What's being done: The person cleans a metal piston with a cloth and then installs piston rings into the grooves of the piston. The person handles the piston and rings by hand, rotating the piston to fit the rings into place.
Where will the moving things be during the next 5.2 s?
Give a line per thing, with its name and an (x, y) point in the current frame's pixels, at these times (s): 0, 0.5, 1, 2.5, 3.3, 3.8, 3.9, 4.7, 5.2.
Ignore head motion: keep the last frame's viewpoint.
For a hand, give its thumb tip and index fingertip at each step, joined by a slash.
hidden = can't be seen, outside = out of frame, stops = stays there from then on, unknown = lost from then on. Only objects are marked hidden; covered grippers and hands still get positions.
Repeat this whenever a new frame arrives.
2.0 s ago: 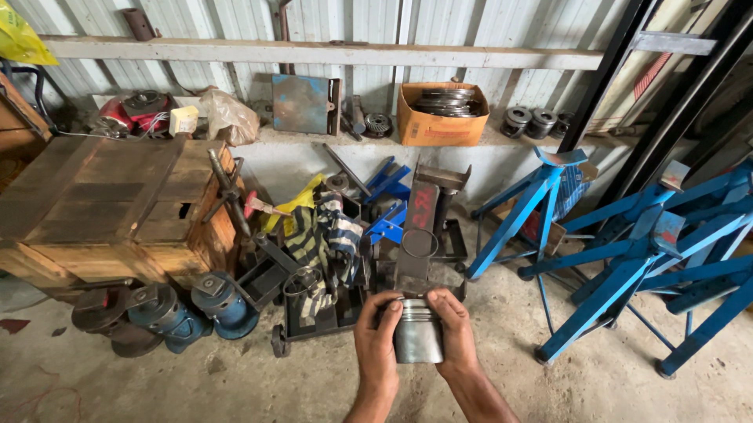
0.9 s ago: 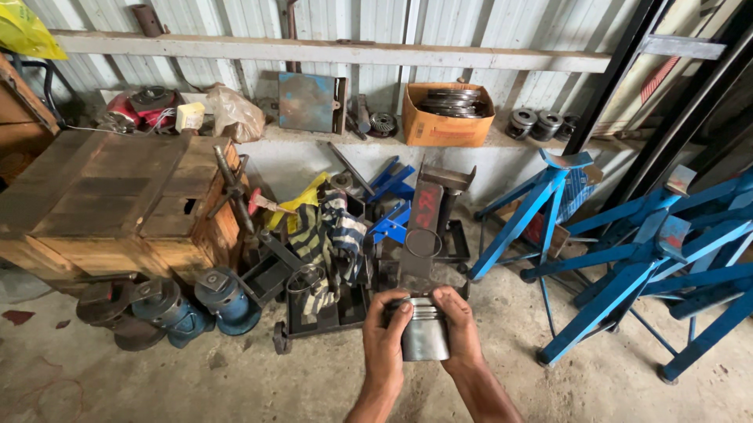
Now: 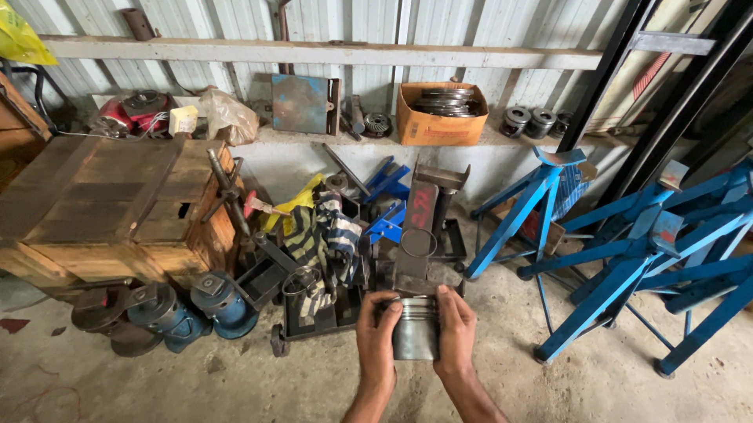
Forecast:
left hand: (399, 306)/(397, 301) (417, 316)/(399, 301) (412, 313)/(397, 302) (414, 314)/(399, 299) (413, 312)/(398, 300) (411, 313)/(397, 301) (411, 313)/(397, 301) (406, 310)/(394, 300) (414, 316)/(403, 300)
right hand: (443, 290)/(430, 298) (450, 287)/(433, 293) (448, 288)/(433, 289) (447, 288)/(438, 302) (445, 288)/(437, 305) (444, 288)/(438, 309) (440, 291)/(435, 307) (434, 303)/(426, 311) (432, 286)/(410, 284)

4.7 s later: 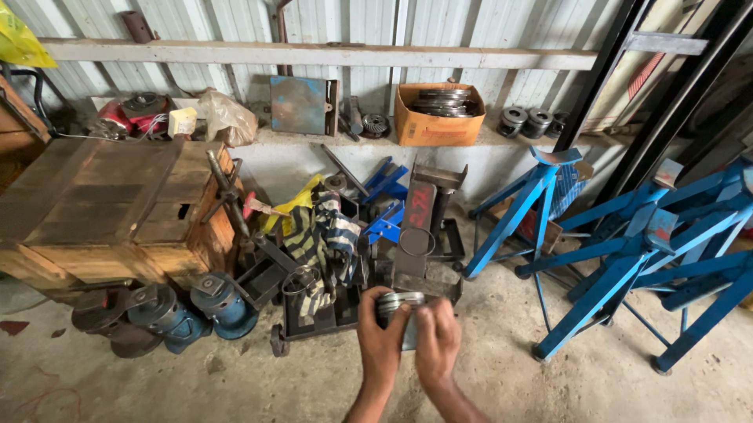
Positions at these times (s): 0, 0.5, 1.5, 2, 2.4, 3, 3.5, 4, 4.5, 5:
metal piston: (404, 318) (411, 325) (417, 324) (426, 304) (404, 300) (412, 307) stops
left hand: (406, 307)/(394, 297) (413, 312)/(402, 297) (383, 309)/(393, 295) (436, 328)/(397, 275) (403, 318)/(384, 269) (414, 327)/(391, 273) stops
right hand: (433, 300)/(426, 308) (431, 283)/(410, 282) (456, 279)/(413, 275) (461, 284)/(443, 261) (455, 297)/(439, 258) (447, 308)/(430, 259) (447, 317)/(429, 259) stops

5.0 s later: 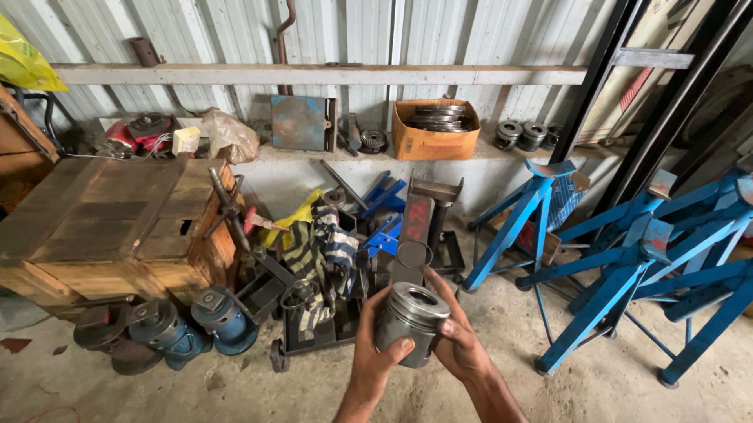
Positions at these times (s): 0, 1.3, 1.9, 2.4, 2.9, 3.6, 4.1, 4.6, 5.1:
metal piston: (412, 323) (394, 312) (406, 312) (419, 312) (406, 326) (387, 328) (384, 328) (418, 303) (429, 293)
left hand: (406, 340)/(392, 288) (404, 334)/(353, 277) (414, 335)/(364, 281) (411, 325)/(400, 296) (403, 323)/(387, 293) (366, 303)/(367, 296) (362, 305)/(367, 301) (366, 304)/(377, 300) (330, 299)/(331, 295)
right hand: (446, 326)/(423, 271) (449, 300)/(429, 271) (431, 310)/(425, 273) (463, 288)/(428, 277) (435, 313)/(421, 297) (399, 364)/(403, 288) (394, 361)/(403, 289) (445, 298)/(429, 282) (435, 301)/(459, 270)

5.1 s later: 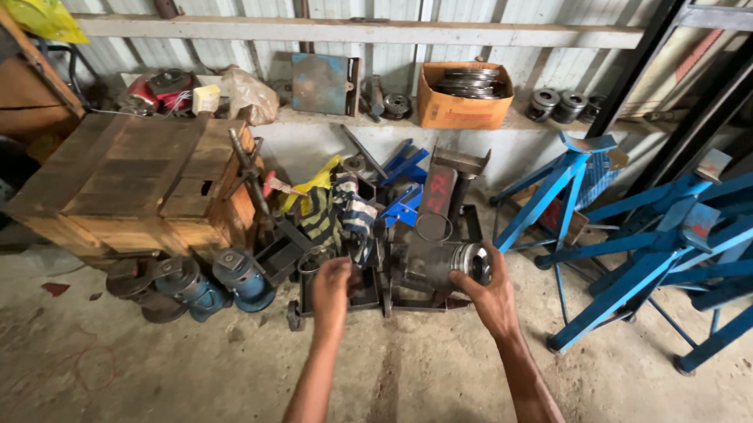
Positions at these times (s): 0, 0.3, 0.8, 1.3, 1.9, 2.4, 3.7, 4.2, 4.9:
metal piston: (449, 266) (442, 266) (450, 261) (435, 265) stops
silver piston ring: (314, 261) (314, 261) (314, 261) (314, 261) (314, 261) (311, 263) (378, 278) (324, 251) (313, 263)
dark piston ring: (314, 261) (314, 261) (314, 261) (314, 261) (314, 261) (311, 264) (385, 275) (404, 258) (403, 262)
left hand: (347, 266)/(348, 262) (401, 288)/(397, 276) (409, 289)/(407, 278) (409, 289)/(408, 280) (404, 288)/(404, 279) (308, 277)/(294, 272) (363, 267)/(363, 258) (307, 255)/(310, 250) (324, 258)/(319, 252)
right hand: (456, 275)/(482, 244) (452, 277)/(468, 245) (439, 279)/(464, 238) (427, 285)/(438, 241) (424, 283)/(445, 236) (422, 275)/(427, 250) (411, 282)/(408, 270) (430, 269)/(424, 261) (429, 270)/(421, 262)

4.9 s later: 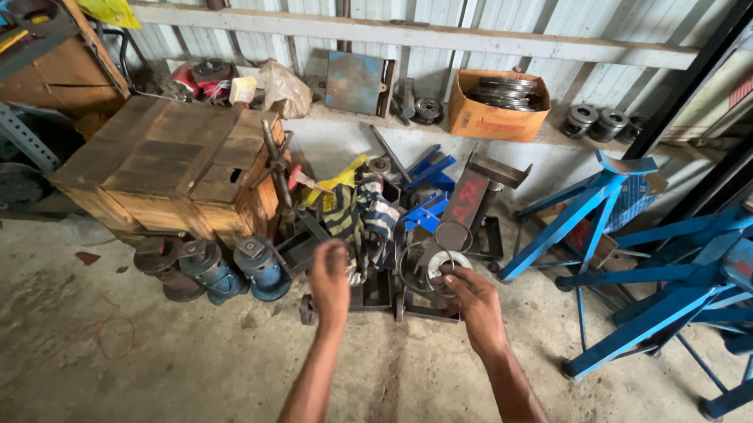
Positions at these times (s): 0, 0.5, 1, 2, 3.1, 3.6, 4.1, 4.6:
dark piston ring: (425, 267) (435, 293) (433, 314) (434, 321) (434, 328) (430, 302) (439, 319) (437, 307)
left hand: (345, 254)/(341, 248) (416, 278)/(418, 270) (422, 285)/(427, 286) (419, 289)/(418, 295) (423, 290)/(420, 299) (421, 280)/(420, 281) (432, 296)/(436, 283) (433, 297)/(433, 289)
right hand: (449, 279)/(442, 269) (448, 287)/(453, 267) (445, 297)/(449, 287) (448, 305)/(452, 294) (443, 314)/(447, 302) (453, 297)/(448, 286) (454, 296)/(447, 289) (463, 291)/(454, 289)

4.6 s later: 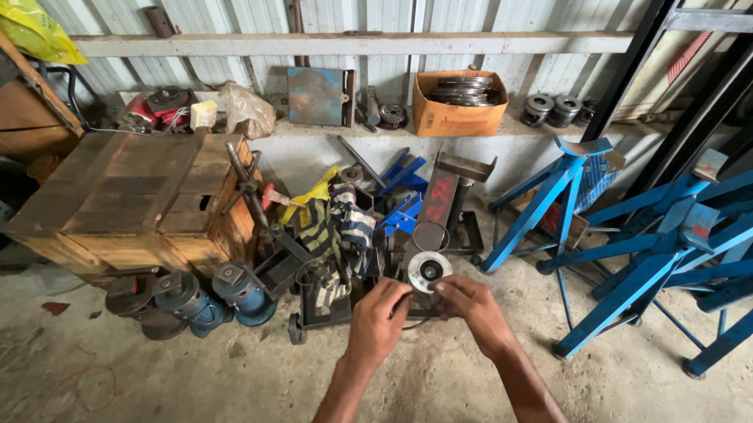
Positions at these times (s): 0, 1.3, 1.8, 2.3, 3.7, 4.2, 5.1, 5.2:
dark piston ring: (415, 309) (356, 280) (318, 269) hidden (314, 273) stops
thin wire expander ring: hidden (408, 289) (408, 282) (417, 275) (419, 267) (421, 266) (426, 265) (427, 265)
left hand: (413, 300)/(412, 292) (370, 277)/(366, 264) (309, 278)/(301, 274) (332, 275)/(329, 269) (403, 286)/(405, 279) stops

